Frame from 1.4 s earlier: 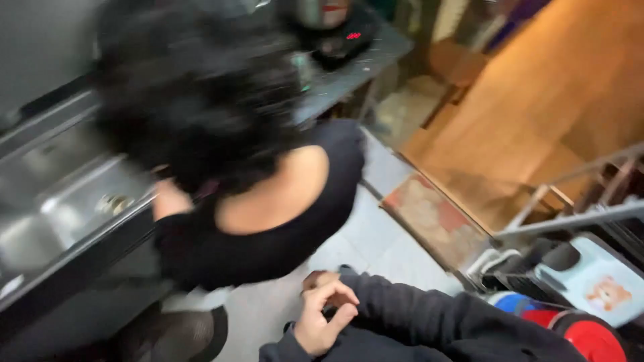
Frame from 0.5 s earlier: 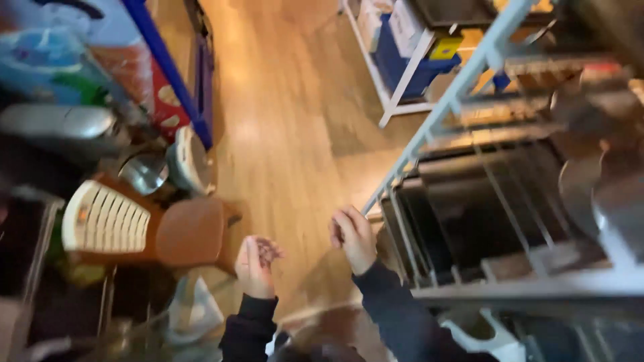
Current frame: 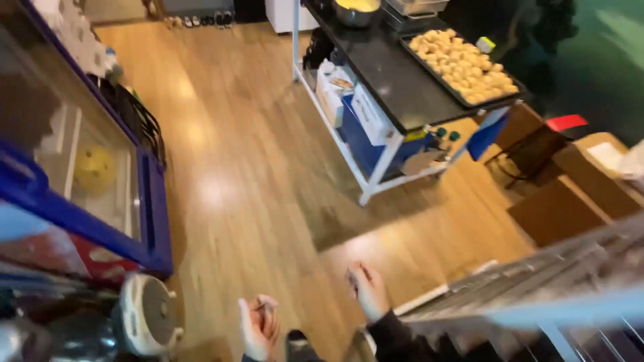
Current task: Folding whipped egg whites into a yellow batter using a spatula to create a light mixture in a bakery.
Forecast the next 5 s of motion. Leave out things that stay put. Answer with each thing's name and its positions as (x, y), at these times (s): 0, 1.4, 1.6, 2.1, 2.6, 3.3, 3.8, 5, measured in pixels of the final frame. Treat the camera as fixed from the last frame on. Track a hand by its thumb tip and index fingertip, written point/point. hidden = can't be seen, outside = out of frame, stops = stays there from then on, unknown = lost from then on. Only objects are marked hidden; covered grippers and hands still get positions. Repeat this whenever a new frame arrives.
white spatula with wooden handle: hidden (362, 15) (361, 7) (358, 8) outside outside outside outside
left hand: (240, 298)/(269, 300) outside outside outside outside outside outside outside
right hand: (351, 261)/(350, 278) (362, 12)/(357, 32) (359, 7)/(350, 16) (352, 7)/(351, 17) outside/(365, 5) outside outside outside

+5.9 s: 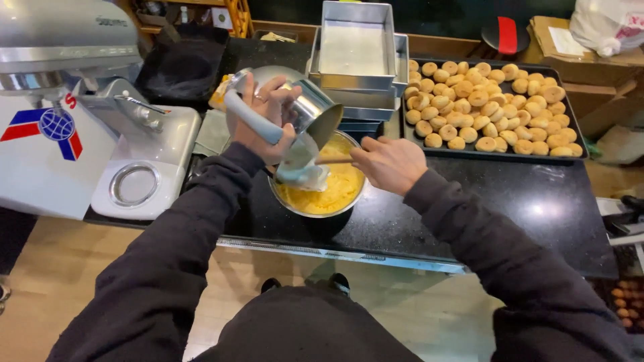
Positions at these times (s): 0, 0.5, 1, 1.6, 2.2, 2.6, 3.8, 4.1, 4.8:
steel mixer bowl with grey handle: (287, 119) (296, 118) (289, 96) (292, 103) (297, 98) (304, 95) (264, 87) (278, 95) (264, 91)
white spatula with wooden handle: (330, 162) (349, 127) (350, 159) (355, 101) (355, 128) (343, 140) (354, 140) (322, 140) (335, 121)
left hand: (294, 127)/(293, 98) (292, 124)/(295, 94) (288, 118)/(292, 77) (279, 116)/(283, 77) (292, 119)/(295, 79) (291, 116)/(295, 76) (243, 99)/(236, 75) (246, 105)/(234, 76) (238, 105)/(229, 77)
right hand: (356, 163)/(360, 159) (353, 132)/(364, 136) (378, 164)/(388, 161) (364, 113)/(378, 122) (380, 134)/(396, 138) (363, 146)/(378, 154) (388, 149)/(408, 153) (346, 148)/(359, 159) (356, 127)/(370, 135)

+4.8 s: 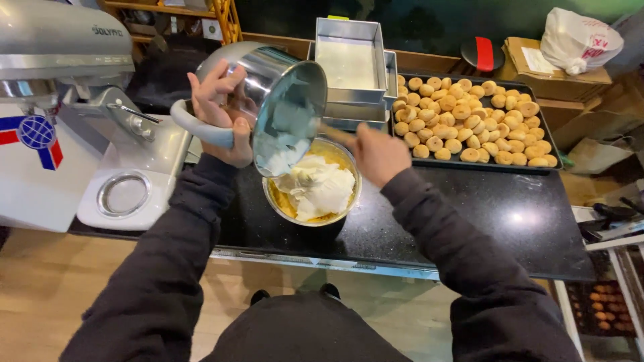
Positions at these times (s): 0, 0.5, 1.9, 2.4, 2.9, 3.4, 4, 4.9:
steel mixer bowl with grey handle: (267, 104) (247, 87) (247, 95) (266, 104) (260, 91) (253, 106) (284, 127) (282, 109)
white spatula with wooden handle: (330, 133) (328, 164) (345, 151) (346, 127) (331, 167) (355, 156) (303, 91) (300, 129)
left hand: (242, 117)/(232, 90) (224, 99)/(213, 72) (225, 114)/(215, 88) (248, 116)/(238, 94) (253, 107)/(246, 85) (214, 106)/(196, 81) (237, 122)/(228, 98) (242, 131)/(225, 112)
right hand: (351, 139)/(364, 146) (355, 174)/(368, 180) (370, 169)/(389, 176) (368, 142)/(390, 149) (356, 180)/(379, 190) (383, 174)/(399, 182) (316, 104)/(321, 103) (322, 133)/(325, 126)

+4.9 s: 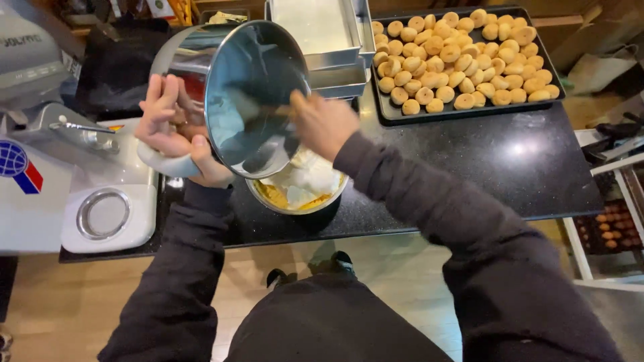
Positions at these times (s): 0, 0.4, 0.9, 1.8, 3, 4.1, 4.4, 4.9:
steel mixer bowl with grey handle: (241, 99) (212, 81) (179, 93) (201, 105) (228, 116) (172, 116) (217, 140) (217, 131)
white spatula with wooden handle: (272, 112) (253, 133) (323, 148) (269, 144) (263, 165) (310, 123) (208, 146) (230, 162)
left hand: (200, 133)/(173, 115) (169, 126)/(143, 112) (149, 125)/(125, 109) (152, 154)/(125, 141) (181, 142)/(128, 112) (91, 140)/(74, 131) (144, 126)/(124, 104) (138, 137)/(109, 121)
right hand: (297, 112)/(299, 103) (289, 140)/(315, 145) (354, 156)/(374, 163) (306, 153)/(324, 162) (288, 164)/(310, 168) (350, 148)/(371, 150) (236, 127)/(248, 134) (247, 142)/(268, 144)

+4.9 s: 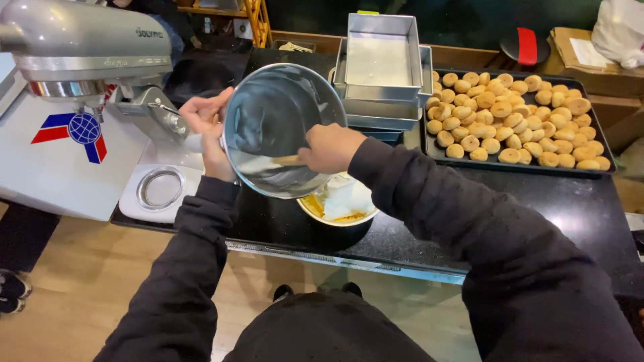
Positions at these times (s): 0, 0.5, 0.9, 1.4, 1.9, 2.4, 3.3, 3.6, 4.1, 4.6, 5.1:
steel mixer bowl with grey handle: (284, 131) (248, 115) (269, 139) (254, 138) (267, 139) (258, 123) (274, 116) (274, 113) (243, 98) (245, 127) (266, 137)
white spatula with wooden handle: (285, 161) (306, 114) (280, 95) (299, 148) (295, 88) (312, 147) (329, 88) (337, 139) (378, 147) (346, 141) (256, 137)
left hand: (221, 122)/(204, 105) (173, 99)/(163, 90) (222, 84)/(219, 77) (204, 93)/(198, 85) (229, 94)/(222, 79) (216, 96)/(207, 77) (244, 74)/(234, 53) (241, 80)/(231, 57) (196, 96)/(176, 71) (183, 124)/(169, 113) (200, 130)/(189, 111)
right hand: (303, 147)/(320, 152) (354, 125)/(375, 118) (303, 91)/(305, 92) (333, 158)/(343, 164) (315, 94)/(323, 92) (346, 160)/(350, 170) (363, 93)/(370, 89) (366, 137)/(379, 146) (404, 174)/(422, 187) (385, 160)/(407, 166) (278, 124)/(280, 133)

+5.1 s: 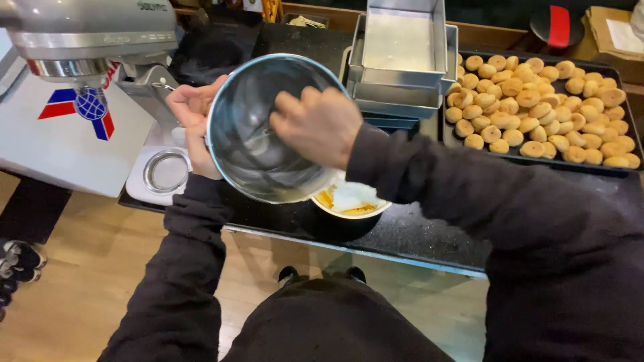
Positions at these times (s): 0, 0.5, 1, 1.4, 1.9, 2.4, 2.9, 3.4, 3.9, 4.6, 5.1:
steel mixer bowl with grey handle: (280, 129) (279, 130) (279, 121) (245, 101) (233, 112) (262, 153) (242, 130) (227, 153) (237, 160) (222, 166) (562, 124)
white spatula with wooden handle: (270, 128) (289, 88) (297, 109) (258, 114) (342, 110) (299, 116) (319, 157) (423, 161) (396, 187) (410, 203) (410, 203)
left hand: (211, 120)/(200, 98) (215, 131)/(201, 107) (220, 142)/(199, 118) (183, 144)/(162, 132) (167, 128)/(143, 119) (219, 109)/(208, 92) (177, 120)/(166, 106) (175, 176)/(176, 175) (190, 180)/(189, 178) (169, 175)/(181, 172) (453, 100)/(448, 81)
right hand: (293, 115)/(295, 124) (300, 90)/(304, 84) (322, 108)/(319, 96) (274, 115)/(298, 142) (375, 132)/(376, 160) (342, 116)/(338, 124) (358, 173)/(366, 184) (446, 188)/(456, 203) (404, 196)/(418, 201) (483, 228)/(467, 240) (625, 264)/(570, 232)

